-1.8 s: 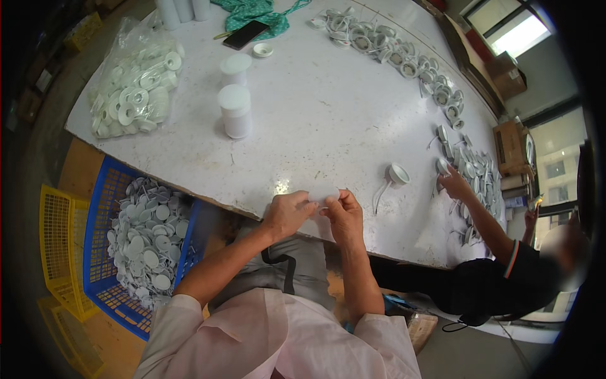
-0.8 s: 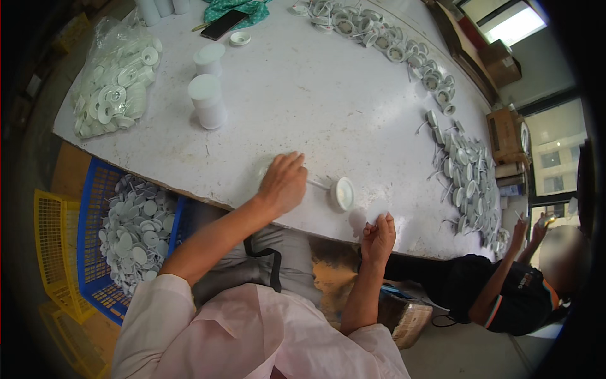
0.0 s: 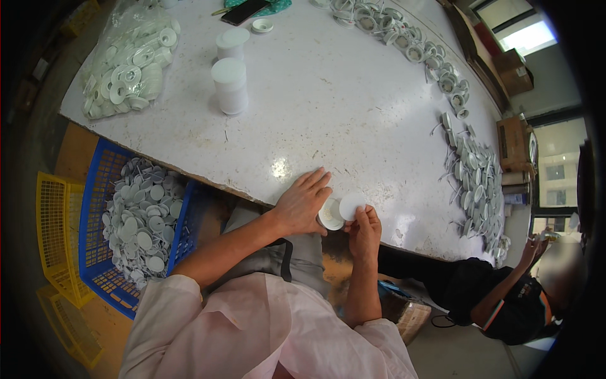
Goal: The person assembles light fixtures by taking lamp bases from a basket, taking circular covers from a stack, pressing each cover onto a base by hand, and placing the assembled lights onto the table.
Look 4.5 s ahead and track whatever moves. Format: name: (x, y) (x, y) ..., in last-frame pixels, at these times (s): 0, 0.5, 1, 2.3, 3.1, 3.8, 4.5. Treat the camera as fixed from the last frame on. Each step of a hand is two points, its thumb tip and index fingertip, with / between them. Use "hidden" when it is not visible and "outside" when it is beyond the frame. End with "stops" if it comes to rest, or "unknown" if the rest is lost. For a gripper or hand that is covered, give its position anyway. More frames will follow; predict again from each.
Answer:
white round lamp base with wire: (330, 213) (329, 204) (322, 201) (121, 227) hidden hidden hidden
tall stack of white circular covers: (230, 85) (230, 85) (230, 85) (233, 88) (247, 89) (295, 102) (298, 102)
white circular cover: (352, 207) (337, 207) (323, 201) (124, 226) hidden hidden hidden
left hand: (324, 229)/(327, 191) (328, 225)/(328, 183) (323, 223)/(323, 180) (133, 228)/(119, 221) (240, 73)/(250, 79) (287, 83)/(292, 88) (254, 137)/(265, 137)
right hand: (360, 208)/(359, 210) (345, 207)/(346, 204) (332, 202)/(337, 196) (237, 120)/(255, 82) (243, 116)/(260, 79) (289, 134)/(313, 102) (422, 156)/(443, 161)

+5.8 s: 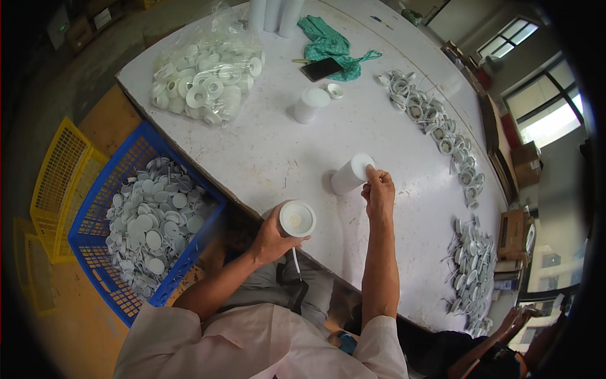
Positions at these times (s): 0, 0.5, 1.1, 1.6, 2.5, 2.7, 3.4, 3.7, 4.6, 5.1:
white round lamp base with wire: (297, 219) (304, 222) (307, 227) (314, 228) (330, 234) (329, 234) (329, 239) (327, 238) (336, 237) (307, 227)
white circular cover: (363, 166) (363, 168) (367, 171) (380, 201) (320, 237) (317, 235) (315, 239) (313, 238) (319, 237) (284, 226)
left hand: (302, 238)/(297, 207) (305, 239)/(302, 212) (305, 244)/(301, 216) (309, 246)/(306, 215) (315, 255)/(319, 217) (316, 245)/(319, 217) (311, 238)/(317, 221) (309, 237)/(315, 221) (321, 241)/(322, 221) (284, 226)/(286, 206)
right hand: (368, 166)/(371, 174) (377, 170)/(373, 178) (381, 171)/(376, 177) (381, 205)/(382, 206) (325, 238)/(331, 235) (321, 239)/(329, 235) (318, 238)/(328, 243) (315, 239)/(319, 243) (327, 239)/(329, 245) (365, 233)/(372, 231)

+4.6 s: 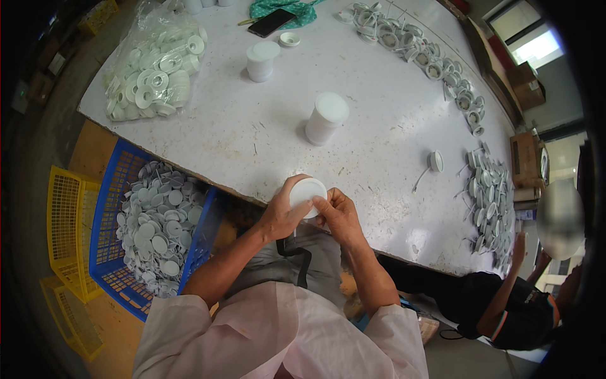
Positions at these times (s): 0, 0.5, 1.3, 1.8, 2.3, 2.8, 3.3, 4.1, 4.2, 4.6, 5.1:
white round lamp base with wire: (308, 197) (267, 194) (124, 227) hidden hidden hidden hidden hidden hidden hidden hidden
white round lamp base with wire: (436, 161) (436, 161) (419, 163) (302, 200) (278, 204) (283, 202) (300, 196) (304, 199) (304, 199) (302, 203) (241, 197)
white circular cover: (308, 197) (267, 194) (124, 227) hidden hidden hidden hidden hidden hidden hidden hidden
white circular cover: hidden hidden hidden hidden (335, 107) (360, 128) (358, 164) (305, 199) (305, 199) (303, 203) (241, 197)
left hand: (310, 201)/(307, 178) (265, 195)/(264, 173) (131, 221)/(124, 216) (307, 217)/(292, 177) (297, 220)/(281, 186) (298, 220)/(284, 185) (311, 218)/(300, 179) (307, 201)/(306, 181) (306, 201)/(305, 181) (299, 204)/(303, 181) (244, 204)/(238, 177)
right hand: (316, 197)/(321, 204) (360, 181)/(368, 177) (404, 164)/(435, 158) (288, 222)/(309, 176) (343, 107)/(351, 122) (369, 128)/(360, 136) (359, 175)/(354, 173) (322, 220)/(310, 198) (321, 222)/(308, 198) (313, 221)/(306, 203) (348, 213)/(362, 191)

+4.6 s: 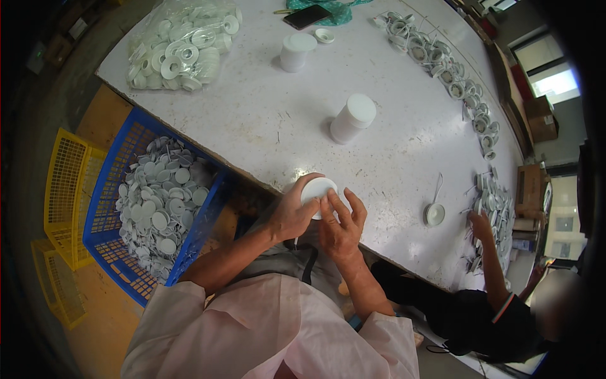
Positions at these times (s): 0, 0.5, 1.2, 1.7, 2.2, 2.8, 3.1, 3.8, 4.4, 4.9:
white round lamp base with wire: (319, 198) (257, 184) (144, 209) hidden hidden hidden hidden hidden hidden hidden
white round lamp base with wire: (434, 214) (434, 214) (435, 212) (303, 256) (287, 231) (295, 228) (302, 213) (319, 193) (317, 196) (272, 194)
white circular cover: (319, 198) (257, 184) (144, 209) hidden hidden hidden hidden hidden hidden hidden
white circular cover: hidden hidden hidden hidden (363, 107) (386, 121) (377, 155) (322, 193) (316, 196) (271, 195)
left hand: (315, 198)/(322, 176) (259, 190)/(257, 163) (148, 207)/(141, 201) (289, 276)/(305, 239) (291, 262)/(292, 209) (299, 254)/(298, 205) (306, 238)/(302, 191) (322, 216)/(318, 172) (312, 200)/(315, 179) (275, 204)/(266, 175)
right hand: (326, 217)/(323, 199) (360, 214)/(378, 194) (415, 209)/(459, 205) (305, 270)/(293, 245) (369, 122)/(385, 115) (394, 123)/(391, 128) (386, 157)/(382, 160) (330, 193)/(336, 193) (325, 195)/(333, 198) (336, 199)/(341, 197)

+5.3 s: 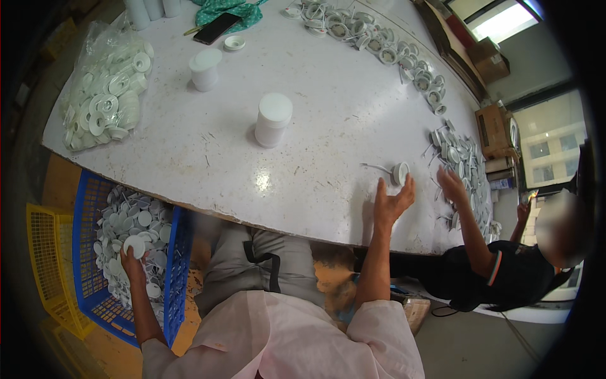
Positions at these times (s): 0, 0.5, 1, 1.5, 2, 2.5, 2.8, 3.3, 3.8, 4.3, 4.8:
white round lamp base with wire: (401, 173) (398, 173) (251, 217) (239, 229) (239, 225) (249, 201) (254, 203) (253, 207) (267, 197) (215, 215) (127, 246)
white circular cover: hidden hidden (274, 109) (282, 106) (308, 130) (271, 196) (257, 203) (251, 208) (267, 199) (215, 215) (127, 245)
left hand: (131, 246)/(129, 240) (135, 257)/(129, 253) (255, 242)/(249, 194) (251, 251)/(238, 211) (250, 246)/(235, 206) (262, 219)/(245, 182) (263, 223)/(249, 183) (254, 211)/(247, 185) (270, 201)/(269, 181) (203, 205)/(214, 193) (125, 244)/(122, 240)
right hand: (382, 182)/(405, 175) (385, 177)/(408, 172) (268, 233)/(263, 194) (291, 100)/(299, 113) (321, 125)/(316, 133) (284, 188)/(285, 191) (268, 199)/(276, 198) (260, 200)/(271, 202) (315, 194)/(312, 200) (318, 201)/(316, 206) (332, 204)/(332, 206)

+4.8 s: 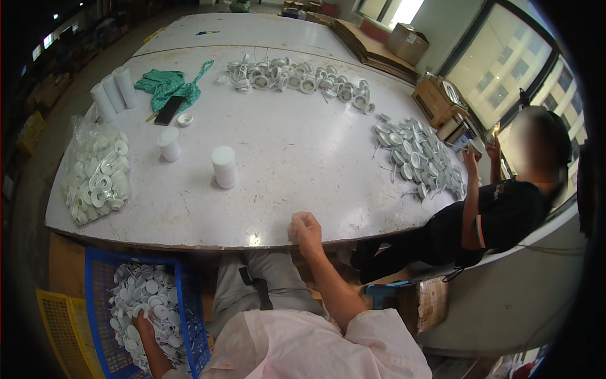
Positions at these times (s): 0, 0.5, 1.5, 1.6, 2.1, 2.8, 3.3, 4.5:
white round lamp base with wire: hidden hidden (342, 169) (316, 183) (247, 236) (212, 256) (224, 247) (236, 226)
white circular cover: hidden hidden hidden hidden (225, 154) (224, 156) (250, 165) (237, 224)
left hand: (139, 311)/(136, 308) (150, 324)/(146, 326) (202, 283)/(201, 280) (251, 255)/(243, 235) (254, 256)/(245, 223) (230, 276)/(211, 242) (237, 263)/(219, 233) (246, 241)/(229, 211)
right hand: (293, 216)/(294, 218) (312, 219)/(313, 220) (333, 175)/(355, 162) (309, 196)/(328, 172) (256, 257)/(260, 219) (233, 152)/(241, 158) (261, 164)/(260, 172) (244, 227)/(255, 228)

